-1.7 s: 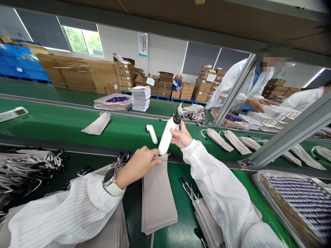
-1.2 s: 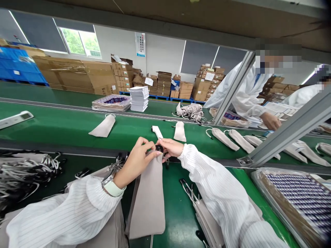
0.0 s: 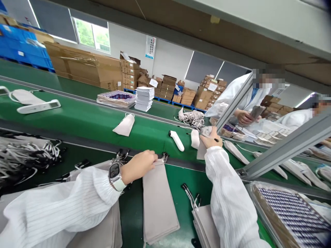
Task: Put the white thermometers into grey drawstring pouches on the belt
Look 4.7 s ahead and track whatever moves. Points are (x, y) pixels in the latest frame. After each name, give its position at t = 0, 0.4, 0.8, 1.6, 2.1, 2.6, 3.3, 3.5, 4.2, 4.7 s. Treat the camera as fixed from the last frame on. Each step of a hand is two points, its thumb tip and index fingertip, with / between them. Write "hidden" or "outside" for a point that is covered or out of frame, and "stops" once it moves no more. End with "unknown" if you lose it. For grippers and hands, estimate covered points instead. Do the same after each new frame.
grey drawstring pouch: (204, 143) (243, 154) stops
white thermometer: (177, 141) (180, 137) (185, 135) (184, 151) (186, 148) (180, 142) (179, 142) (182, 141) (191, 138) (192, 139)
grey drawstring pouch: (159, 200) (159, 200) (159, 200) (159, 200) (159, 200) (159, 200) (159, 200) (162, 200) (171, 183) (174, 188)
left hand: (156, 163)/(158, 162) (149, 160)/(153, 163) (148, 160)/(154, 163) (148, 160)/(153, 164) (148, 159)/(151, 162) (148, 162)/(149, 165) (153, 161)/(153, 165) (159, 161)/(157, 164) (166, 152)/(161, 159) (173, 167)/(166, 174)
right hand: (199, 136)/(207, 131) (180, 139)/(184, 133) (184, 135)/(191, 124) (185, 152)/(186, 143) (187, 143)/(193, 133) (178, 137)/(183, 126) (177, 136)/(183, 125) (180, 133)/(188, 123) (191, 128)/(196, 121) (190, 130)/(194, 120)

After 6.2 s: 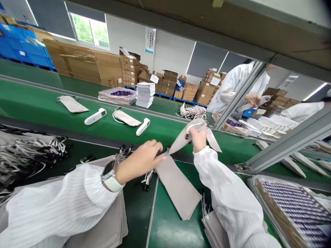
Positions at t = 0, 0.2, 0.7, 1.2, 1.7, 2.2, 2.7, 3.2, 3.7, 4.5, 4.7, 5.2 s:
grey drawstring pouch: (185, 136) (192, 140) (241, 148) stops
white thermometer: (143, 127) (143, 127) (143, 127) (159, 126) hidden hidden (173, 133) hidden hidden hidden hidden hidden
grey drawstring pouch: (178, 186) (177, 185) (163, 190) (158, 193) (161, 201) (164, 203) (167, 198) (151, 180) (178, 157) (200, 145) stops
white thermometer: (95, 116) (95, 116) (95, 116) (95, 116) (95, 116) (95, 116) (95, 116) (95, 116) (95, 116) (160, 132) (163, 130) (175, 113)
grey drawstring pouch: hidden hidden hidden hidden hidden hidden hidden (161, 220) (161, 220) (162, 200) (162, 197) (162, 197)
left hand: (166, 159)/(163, 156) (162, 164)/(160, 161) (152, 160)/(158, 161) (151, 158)/(155, 161) (158, 165)/(159, 167) (162, 165)/(160, 167) (166, 159)/(163, 162) (162, 145)/(158, 148) (168, 145)/(170, 152) (154, 164)/(159, 166) (153, 164)/(157, 165) (157, 162)/(157, 164)
right hand: (186, 129)/(192, 123) (193, 132)/(202, 125) (158, 134)/(157, 128) (166, 127)/(170, 123) (164, 135)/(167, 129) (166, 142)/(170, 135) (184, 125)/(191, 119) (180, 128)/(174, 136) (166, 145)/(169, 130) (162, 137)/(166, 129) (161, 138)/(166, 127) (173, 119)/(180, 109)

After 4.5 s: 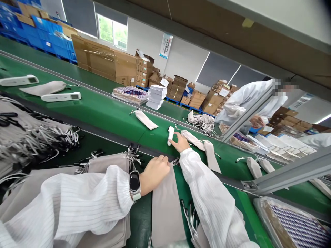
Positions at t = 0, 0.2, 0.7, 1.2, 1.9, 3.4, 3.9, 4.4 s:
white thermometer: (171, 136) (173, 134) (192, 120) (178, 149) (182, 142) hidden hidden hidden
grey drawstring pouch: (167, 207) (167, 203) (167, 203) (168, 205) (170, 198) hidden (248, 170) (248, 170)
left hand: (162, 167)/(166, 170) (161, 167)/(164, 169) (165, 166)/(163, 168) (165, 168)/(163, 168) (176, 152)/(173, 156) unknown
right hand: (171, 141)/(175, 133) (169, 141)/(174, 131) (186, 126)/(193, 116) (171, 144)/(176, 143) (188, 132)/(181, 135) unknown

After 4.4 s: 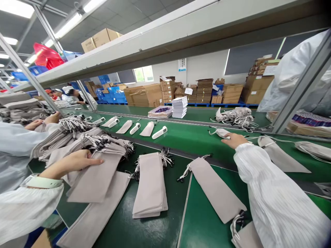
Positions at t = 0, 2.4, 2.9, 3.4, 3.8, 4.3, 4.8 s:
stack of grey pouches: (96, 176) (192, 179) stops
stack of grey pouches: hidden hidden (252, 214) (237, 202) stops
grey drawstring pouch: hidden (143, 172) (143, 172) (147, 170) (203, 166) (221, 182) (217, 165)
white thermometer: (160, 132) (160, 132) (160, 132) (160, 132) (160, 132) (160, 132) (217, 132)
right hand: (222, 140)/(224, 137) (221, 183)/(231, 185) (246, 163)/(245, 154) (246, 161)/(247, 150) (214, 138)/(214, 125) (232, 166)/(235, 162) (218, 136)/(223, 133)

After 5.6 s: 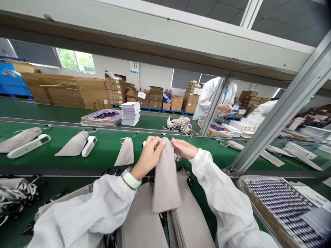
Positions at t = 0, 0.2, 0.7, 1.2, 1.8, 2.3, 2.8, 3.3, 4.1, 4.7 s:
stack of grey pouches: (190, 215) (190, 215) (190, 215) (190, 215) (190, 215) (190, 215) (190, 215) (190, 215) (189, 213) (182, 214)
grey drawstring pouch: (165, 176) (168, 172) hidden (194, 145) (201, 154) (201, 154) (201, 154) (201, 154) hidden hidden
white thermometer: (111, 165) (111, 165) (111, 165) (111, 165) (160, 152) (161, 145) (176, 142) hidden hidden hidden
grey drawstring pouch: (191, 210) (191, 210) (191, 210) (191, 210) (191, 210) (189, 207) (176, 192) (170, 182) (210, 177) (204, 184)
left hand: (165, 143)/(165, 147) (168, 144)/(164, 147) (172, 142)/(175, 144) (176, 180)/(180, 181) (178, 183)/(180, 184) (181, 175)/(178, 179) (176, 153)/(173, 157) (173, 155)/(168, 163) (183, 174)/(183, 169) (171, 176)/(176, 177)
right hand: (172, 137)/(170, 146) (179, 135)/(176, 139) (169, 153)/(167, 140) (197, 148)/(202, 141) (175, 148)/(177, 142) (180, 139)/(186, 126) (185, 132)/(181, 134) (186, 132)/(182, 138) (209, 132)/(205, 123) (191, 161)/(190, 160)

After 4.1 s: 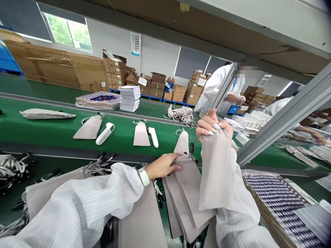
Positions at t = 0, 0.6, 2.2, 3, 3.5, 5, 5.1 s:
grey drawstring pouch: (216, 169) (202, 175) (197, 174) (197, 174) (198, 170) (201, 181) (201, 181)
white thermometer: (154, 137) (154, 137) (170, 131) hidden hidden hidden hidden
grey drawstring pouch: (192, 189) (189, 191) (180, 177) (212, 129) (240, 145) stops
white thermometer: (105, 134) (105, 134) (105, 134) (105, 134) (105, 134) (182, 129) (182, 137)
left hand: (182, 164)/(182, 158) (169, 165)/(174, 166) (171, 137)/(168, 140) (180, 166)/(180, 161) (165, 168)/(175, 165) (170, 165)/(172, 166) (176, 168)/(175, 171)
right hand: (217, 120)/(214, 109) (190, 151)/(190, 150) (174, 131)/(171, 146) (205, 132)/(217, 128) (191, 156)/(191, 152) (182, 134)/(186, 122) (180, 133)/(184, 120)

